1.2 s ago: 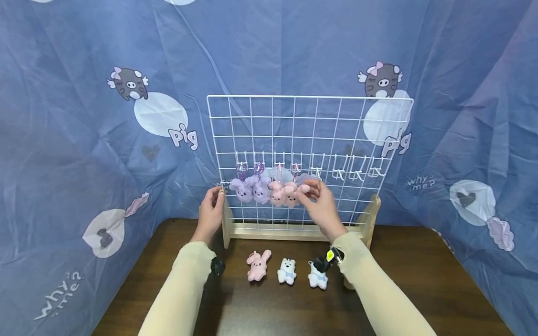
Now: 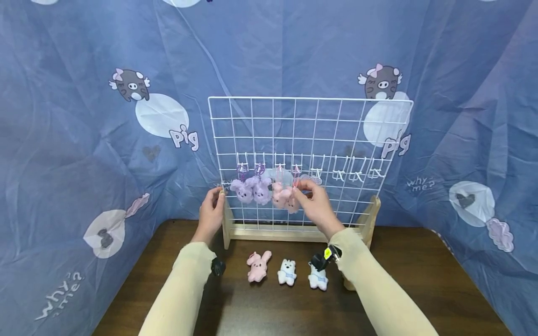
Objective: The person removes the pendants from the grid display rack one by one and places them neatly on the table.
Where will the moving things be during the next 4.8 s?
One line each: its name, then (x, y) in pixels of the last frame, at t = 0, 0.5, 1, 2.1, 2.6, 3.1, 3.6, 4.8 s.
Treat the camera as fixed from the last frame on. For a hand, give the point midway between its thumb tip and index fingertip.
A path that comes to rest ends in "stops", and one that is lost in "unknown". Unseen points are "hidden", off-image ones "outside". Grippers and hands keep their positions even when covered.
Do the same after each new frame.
pink plush bunny pendant: (293, 201) (287, 210) (289, 206) (299, 221) (311, 250) (324, 274) (348, 309) (364, 323)
right hand: (290, 187) (290, 189) (293, 188) (300, 203) (311, 228) (323, 248) (340, 277) (355, 294)

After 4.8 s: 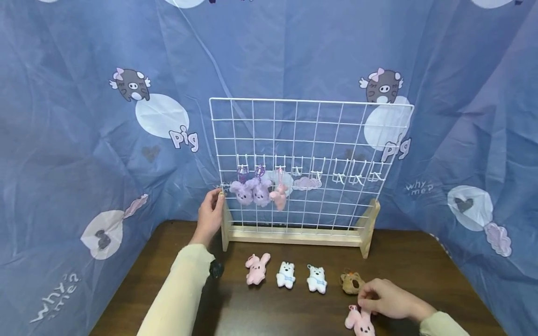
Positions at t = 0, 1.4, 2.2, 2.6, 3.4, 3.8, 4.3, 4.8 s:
pink plush bunny pendant: (279, 197) (279, 197) (279, 199) (278, 210) (277, 210) (279, 219) (292, 241) (309, 265)
right hand: (354, 297) (282, 197) (275, 187) (272, 191) (276, 190) (276, 198) (289, 218) (303, 242)

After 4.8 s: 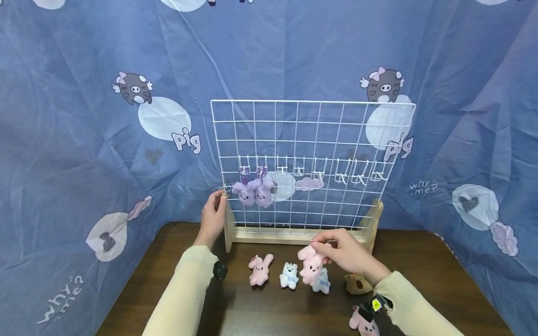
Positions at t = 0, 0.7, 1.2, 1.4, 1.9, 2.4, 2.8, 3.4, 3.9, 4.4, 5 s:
pink plush bunny pendant: (312, 266) (322, 305) (326, 320) stops
right hand: (306, 242) (314, 279) (317, 292) (317, 295) (318, 295) (322, 291) (317, 277) (293, 225) (277, 197) (263, 185) (259, 185)

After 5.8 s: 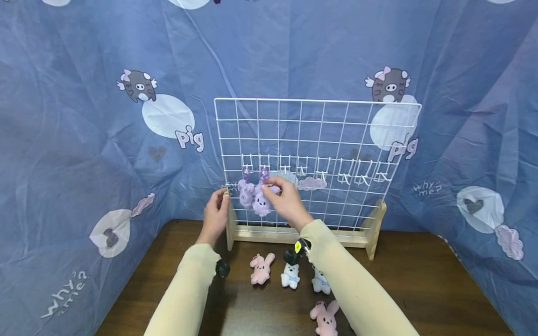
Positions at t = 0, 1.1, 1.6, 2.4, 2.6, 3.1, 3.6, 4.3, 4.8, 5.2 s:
purple plush bunny pendant: (262, 203) (264, 205) (267, 218) (269, 252) (269, 261) (274, 283) (283, 304) (287, 318) stops
right hand: (260, 185) (264, 185) (266, 199) (271, 234) (273, 244) (278, 265) (284, 285) (285, 294) (284, 299) (283, 300)

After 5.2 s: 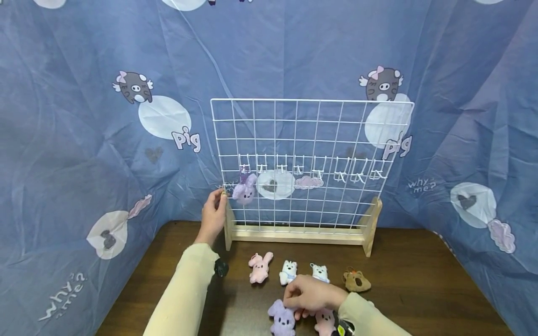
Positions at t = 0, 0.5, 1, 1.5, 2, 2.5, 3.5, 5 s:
purple plush bunny pendant: (245, 190) (245, 190) (245, 190) (245, 190) (245, 190) (245, 190) (245, 189) (238, 201)
right hand: (282, 298) (286, 291) (286, 272) (272, 229) (261, 201) (254, 185) (245, 180) (241, 184)

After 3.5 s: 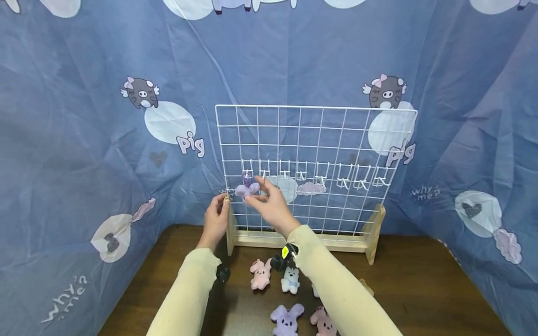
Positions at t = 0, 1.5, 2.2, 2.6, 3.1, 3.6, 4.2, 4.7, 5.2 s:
purple plush bunny pendant: (248, 193) (241, 206) (240, 206) (239, 208) (241, 225) (247, 252) (250, 277) (250, 297) (245, 314)
right hand: (248, 185) (244, 188) (244, 188) (245, 190) (246, 207) (250, 232) (251, 257) (248, 272) (246, 289)

